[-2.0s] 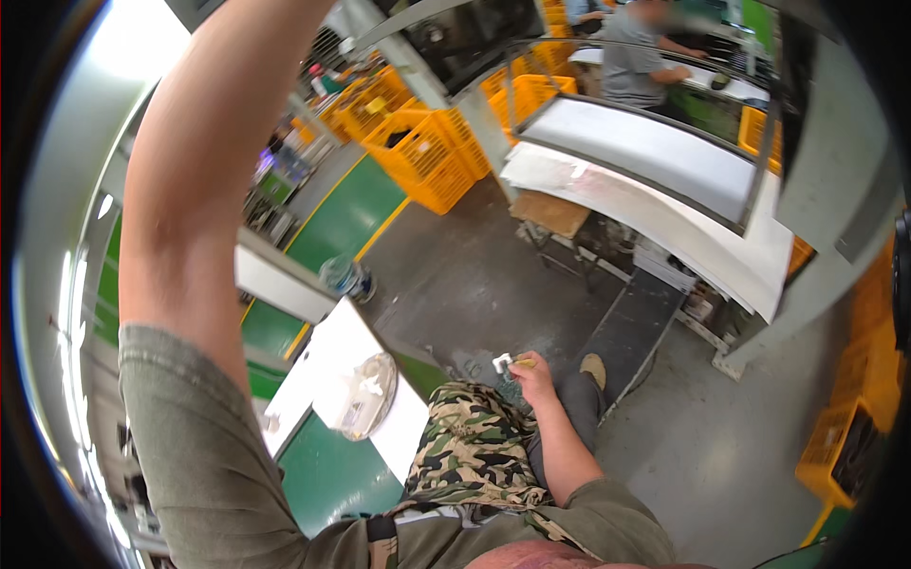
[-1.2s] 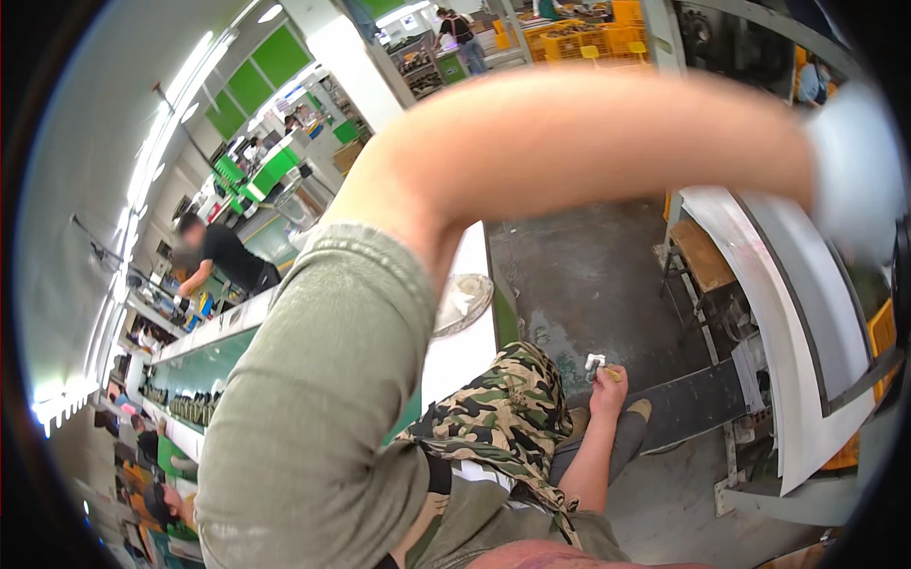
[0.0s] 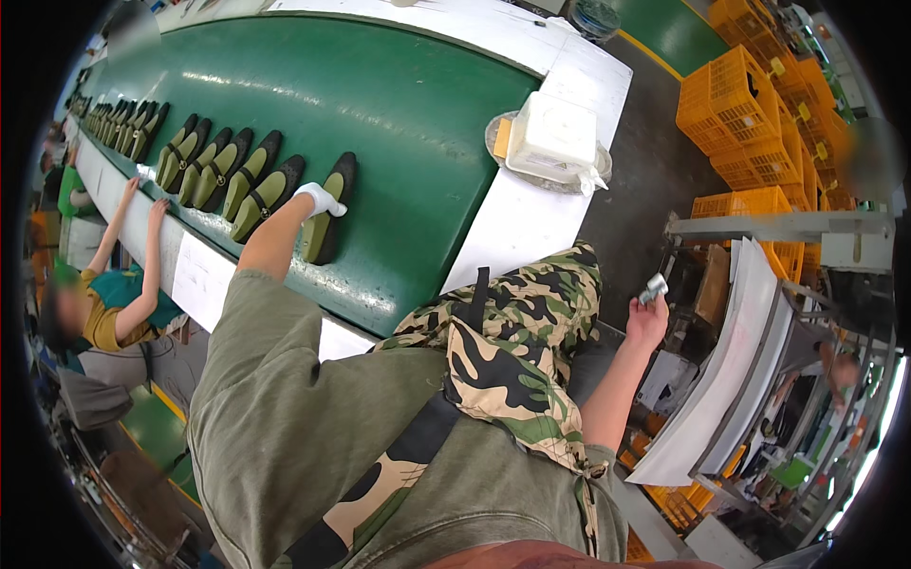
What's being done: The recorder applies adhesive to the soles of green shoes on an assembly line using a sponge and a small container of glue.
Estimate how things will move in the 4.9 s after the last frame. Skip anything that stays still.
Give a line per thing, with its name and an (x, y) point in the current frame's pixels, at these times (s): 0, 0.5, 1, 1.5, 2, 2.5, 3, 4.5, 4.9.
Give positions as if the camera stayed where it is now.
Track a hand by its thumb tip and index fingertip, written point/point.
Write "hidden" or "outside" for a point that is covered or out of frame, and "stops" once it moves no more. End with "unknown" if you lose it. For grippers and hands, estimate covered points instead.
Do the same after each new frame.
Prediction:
yellow-handled sponge glue applicator: (653, 290) (615, 199) (628, 212) (635, 233) (636, 232) (672, 225) (666, 206) (605, 338) (614, 339)
black dotted shoe on green last: (329, 209) (468, 140) (514, 218) (530, 215) (546, 220) (570, 223) (548, 235) (563, 236) (581, 242)
left hand: (342, 213)/(325, 204) (473, 151)/(482, 121) (565, 240)/(594, 203) (559, 238)/(595, 203) (570, 240)/(603, 199) (552, 281)/(581, 224) (538, 261)/(578, 224) (580, 224)/(599, 215) (603, 241)/(622, 221)
right hand: (660, 295)/(657, 291) (615, 198)/(623, 202) (621, 205)/(634, 210) (635, 227)/(646, 227) (635, 226)/(647, 227) (670, 216)/(684, 222) (667, 204)/(685, 209) (596, 346)/(615, 346) (609, 343)/(626, 343)

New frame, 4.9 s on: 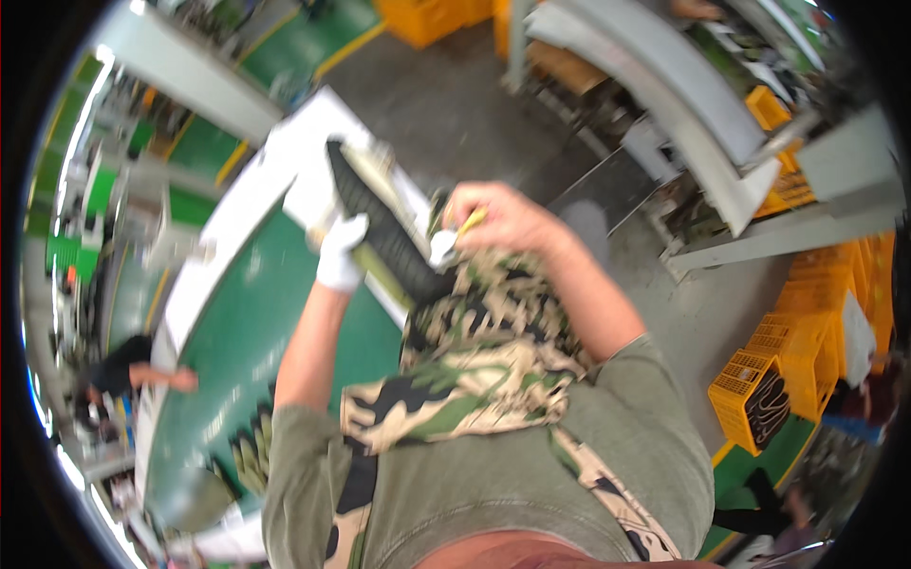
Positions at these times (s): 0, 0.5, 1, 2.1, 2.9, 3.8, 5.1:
yellow-handled sponge glue applicator: (455, 236) (539, 195) (542, 175) (532, 163) (518, 171) (381, 158) (411, 136)
black dotted shoe on green last: (384, 228) (479, 37) (653, 28) (641, 22) stops
black dotted shoe on green last: hidden hidden hidden hidden (339, 409) (367, 400) (302, 256)
left hand: (360, 222)/(372, 187) outside (666, 10)/(658, 10) (559, 84)/(557, 64) (319, 404)/(293, 404) (364, 406)/(344, 399) (323, 261)/(302, 243)
right hand: (457, 243)/(468, 223) (539, 194)/(546, 194) (543, 173)/(548, 175) (534, 164)/(538, 166) (523, 164)/(523, 165) (386, 152)/(384, 149) (414, 133)/(418, 128)

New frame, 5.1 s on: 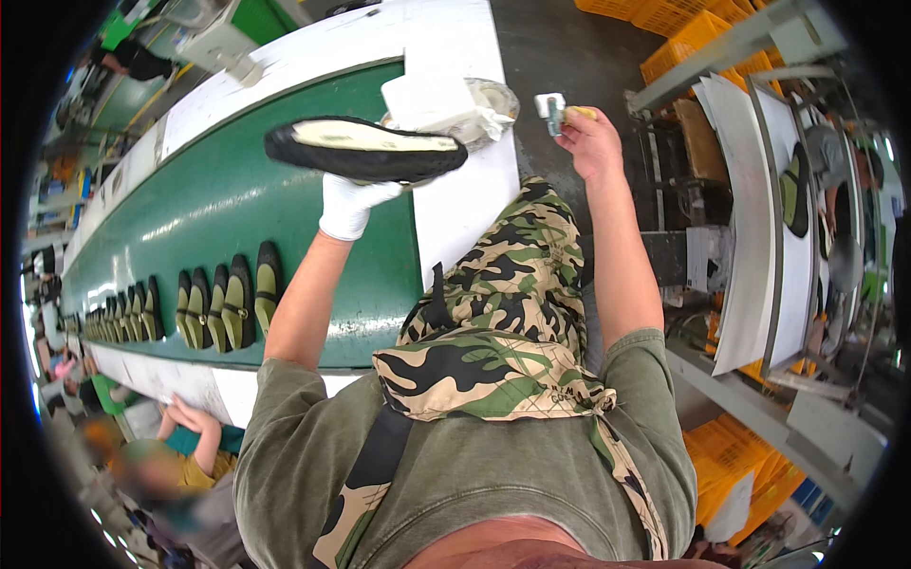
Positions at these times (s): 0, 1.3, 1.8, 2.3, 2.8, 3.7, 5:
yellow-handled sponge glue applicator: (561, 112) (597, 157) (624, 95) (601, 154) (598, 247) (632, 235) (635, 235)
black dotted shoe on green last: (366, 149) (534, 172) (541, 195) (533, 205) (545, 204) (814, 171) (843, 271)
left hand: (396, 181)/(381, 144) (534, 200)/(543, 148) (519, 233)/(538, 170) (511, 185)/(531, 180) (524, 162)/(538, 155) (847, 148)/(838, 139) (562, 193)/(576, 164)
right hand: (567, 113)/(573, 111) (602, 154)/(617, 144) (628, 94)/(644, 91) (600, 158)/(621, 156) (596, 260)/(614, 251) (631, 238)/(636, 239) (637, 237)/(640, 237)

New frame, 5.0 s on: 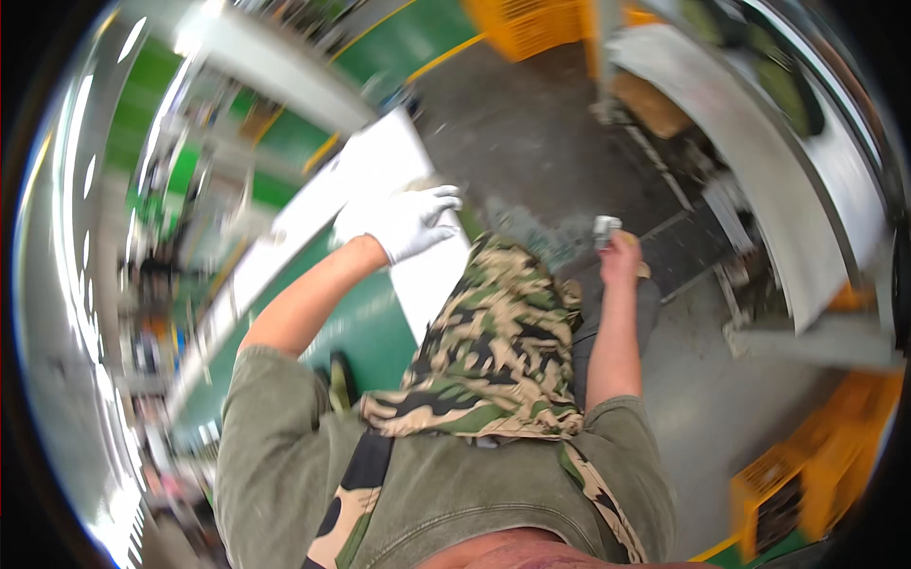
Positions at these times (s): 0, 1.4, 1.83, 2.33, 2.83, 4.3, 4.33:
yellow-handled sponge glue applicator: (611, 232) (409, 208) (387, 228) (330, 241) (324, 190) (422, 268) (427, 273)
black dotted shoe on green last: (342, 381) (329, 302) (325, 295) (350, 278) (360, 279) (400, 256) (401, 257)
left hand: (450, 234)/(454, 206) (322, 311)/(328, 292) (361, 306)/(328, 266) (375, 289)/(350, 258) (354, 310)/(372, 263) (377, 248)/(397, 226) (377, 247)/(396, 226)
right hand: (614, 232)/(618, 231) (406, 207)/(413, 200) (380, 230)/(390, 220) (323, 238)/(331, 230) (321, 191)/(328, 180) (421, 266)/(437, 258) (426, 275)/(442, 264)

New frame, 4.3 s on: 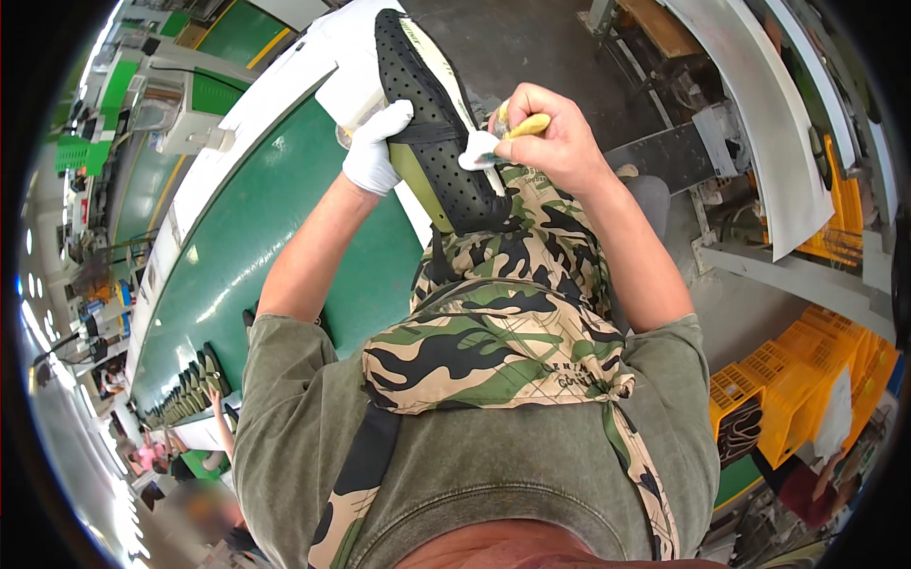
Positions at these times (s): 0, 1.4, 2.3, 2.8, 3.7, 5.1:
yellow-handled sponge glue applicator: (501, 139) (616, 134) (619, 136) (619, 131) (601, 113) (436, 63)
black dotted shoe on green last: hidden hidden hidden hidden (309, 302) (321, 269)
right hand: (500, 142)/(522, 130) (615, 134)/(623, 137) (618, 135)/(625, 138) (620, 131)/(627, 134) (609, 106)/(606, 106) (442, 57)/(437, 55)

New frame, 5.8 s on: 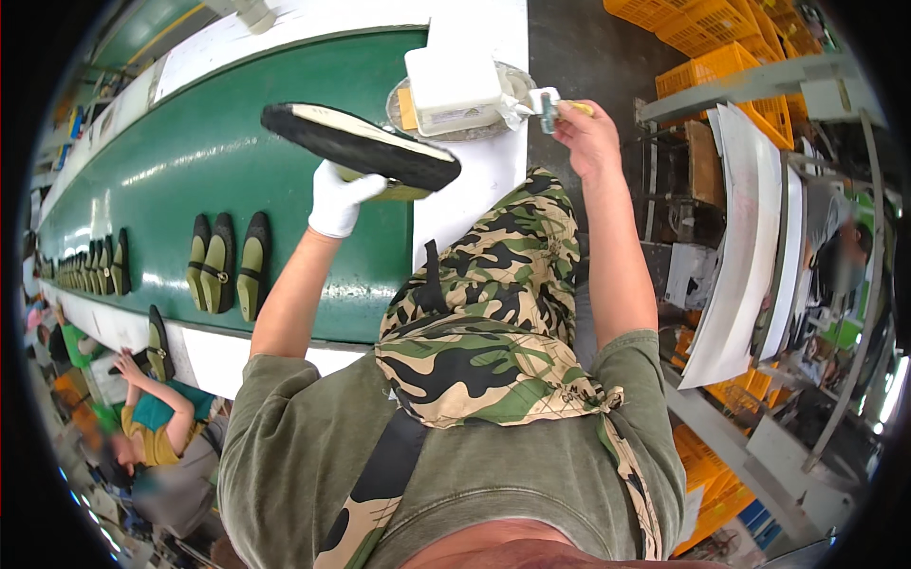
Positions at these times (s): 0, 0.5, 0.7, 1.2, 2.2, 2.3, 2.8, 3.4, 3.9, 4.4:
yellow-handled sponge glue applicator: (555, 108) (549, 132) (555, 140) (553, 180) (613, 116) (605, 132) (579, 239) (624, 291) (619, 267) (620, 262)
black dotted shoe on green last: (362, 149) (426, 195) (435, 203) (472, 198) (493, 214) (493, 210) (513, 180) (586, 185) (877, 289) hidden
left hand: (379, 174)/(373, 142) (438, 214)/(442, 156) (458, 194)/(470, 140) (488, 211)/(504, 152) (484, 227)/(507, 188) (488, 212)/(509, 187) (503, 150)/(522, 138) (586, 159)/(591, 119) unknown
right hand: (560, 104)/(567, 105) (548, 131)/(565, 128) (552, 137)/(570, 135) (558, 179)/(570, 165) (612, 120)/(637, 123) (604, 136)/(628, 138) (578, 247)/(600, 239) (616, 298)/(634, 295) (620, 270)/(625, 272) (622, 265)/(625, 264)

